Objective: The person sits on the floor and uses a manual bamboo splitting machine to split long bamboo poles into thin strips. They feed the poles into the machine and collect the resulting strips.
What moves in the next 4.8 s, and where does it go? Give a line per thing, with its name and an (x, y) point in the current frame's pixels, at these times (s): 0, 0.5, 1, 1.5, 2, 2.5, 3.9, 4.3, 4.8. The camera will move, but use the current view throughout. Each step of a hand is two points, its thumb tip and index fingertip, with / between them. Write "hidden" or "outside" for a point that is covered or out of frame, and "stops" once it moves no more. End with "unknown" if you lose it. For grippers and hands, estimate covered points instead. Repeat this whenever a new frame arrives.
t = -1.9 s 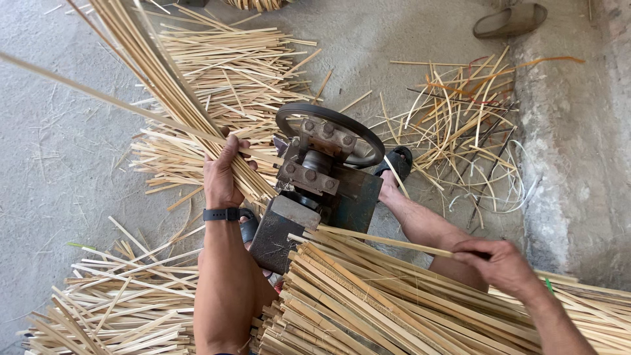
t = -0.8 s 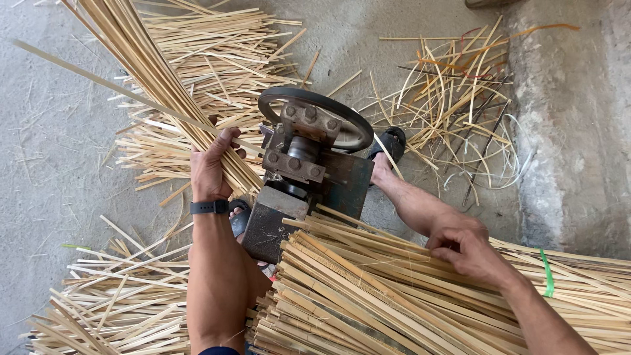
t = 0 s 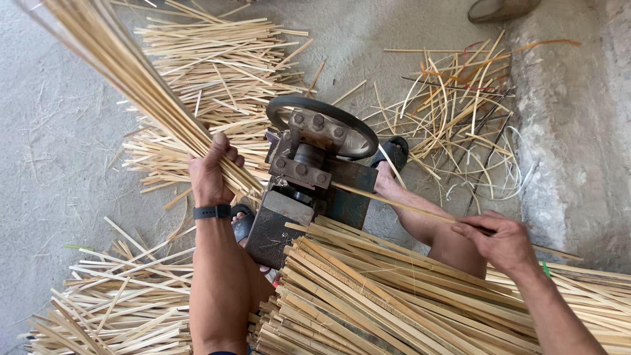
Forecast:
bundle of split bamboo strips: (148, 89) (176, 98) (177, 93) (170, 90) (114, 109) (146, 97) (152, 95) (159, 99) (153, 97)
thin bamboo strip: (454, 220) (381, 205) (199, 124) (137, 92) hidden hidden hidden hidden hidden
thin bamboo strip: hidden hidden hidden (423, 248) (422, 259) (441, 217) hidden hidden hidden
thin bamboo strip: hidden hidden hidden hidden hidden hidden (454, 229) (357, 192) (129, 120)
left hand: (218, 134)/(211, 129) (241, 140)/(231, 132) (237, 135)/(227, 128) (227, 129)/(222, 129) (180, 137)/(181, 142) (219, 152)/(209, 146) (208, 138)/(214, 140) (222, 143)/(221, 138) (217, 138)/(222, 138)
right hand: (457, 231)/(458, 223) (430, 234)/(430, 224) (427, 261)/(425, 257) (440, 255)/(435, 252) (434, 262)/(429, 256) (452, 234)/(448, 227) (486, 241)/(483, 237) (430, 241)/(435, 229) (450, 256)/(445, 250)

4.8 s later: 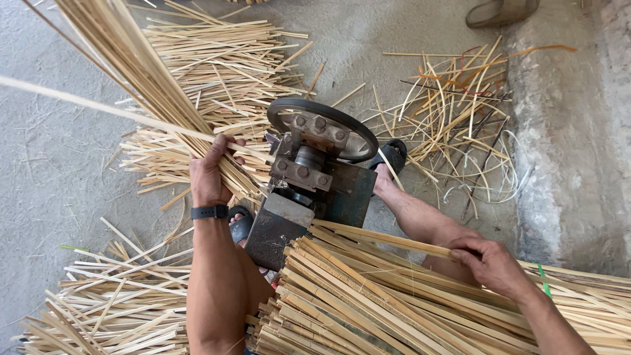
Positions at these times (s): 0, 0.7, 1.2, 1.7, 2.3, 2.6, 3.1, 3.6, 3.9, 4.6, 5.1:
bundle of split bamboo strips: (158, 94) (129, 102) (168, 95) (133, 104) (169, 91) (171, 87) (154, 89) (127, 99) (156, 90) (132, 102) (172, 96)
thin bamboo strip: (434, 249) (453, 222) (223, 139) hidden hidden hidden hidden hidden hidden hidden hidden
thin bamboo strip: hidden hidden (447, 251) (463, 228) (226, 138) (151, 103) (112, 80) hidden hidden hidden hidden
thin bamboo strip: hidden hidden hidden hidden hidden (421, 262) (426, 258) (440, 221) (354, 191) hidden hidden
thin bamboo strip: hidden hidden hidden hidden hidden hidden hidden hidden hidden (442, 221) (192, 123)
left hand: (221, 136)/(225, 136) (199, 139)/(195, 132) (234, 140)/(236, 136) (200, 138)/(198, 134) (230, 135)/(232, 132) (224, 134)/(230, 134) (219, 133)/(220, 132) (196, 134)/(200, 133) (220, 141)/(211, 131) (201, 137)/(206, 136) (233, 141)/(227, 132)
right hand: (451, 257)/(447, 251) (504, 242)/(502, 235) (448, 261)/(445, 252) (446, 232)/(446, 221) (420, 267)/(422, 266) (428, 262)/(425, 255) (429, 266)/(422, 256) (447, 231)/(446, 226) (414, 228)/(414, 215) (443, 232)/(443, 219) (435, 273)/(434, 269)

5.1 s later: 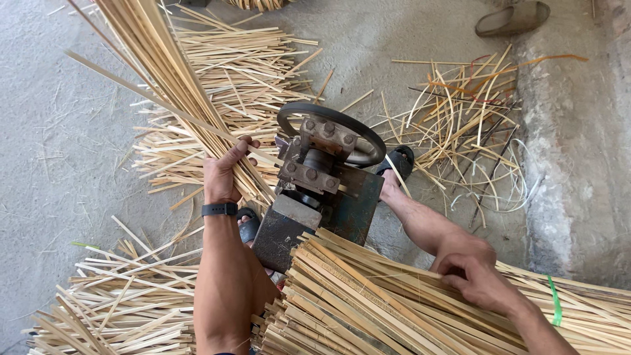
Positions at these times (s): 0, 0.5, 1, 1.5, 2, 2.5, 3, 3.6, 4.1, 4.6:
bundle of split bamboo strips: (187, 99) (147, 112) (186, 94) (188, 94) (151, 110) (189, 95) (40, 176) outside outside outside
thin bamboo strip: hidden (470, 257) (452, 234) (236, 140) hidden hidden hidden hidden hidden hidden
thin bamboo strip: hidden hidden hidden hidden (458, 235) (250, 149) hidden hidden hidden hidden
left hand: (244, 144)/(238, 135) (207, 136)/(211, 136) (236, 142)/(236, 136) (243, 142)/(235, 130) (209, 140)/(204, 132) (244, 144)/(243, 137) (170, 158)/(168, 156) (156, 354)/outside (247, 223)/(208, 213) (334, 304)/(329, 292)
right hand: (440, 282)/(439, 278) (471, 264)/(470, 257) (446, 239)/(445, 232) (441, 278)/(437, 270) (451, 242)/(451, 231) (427, 272)/(426, 261) (408, 244)/(403, 240) (327, 169)/(327, 160) (312, 171)/(311, 160) (335, 170)/(335, 157)

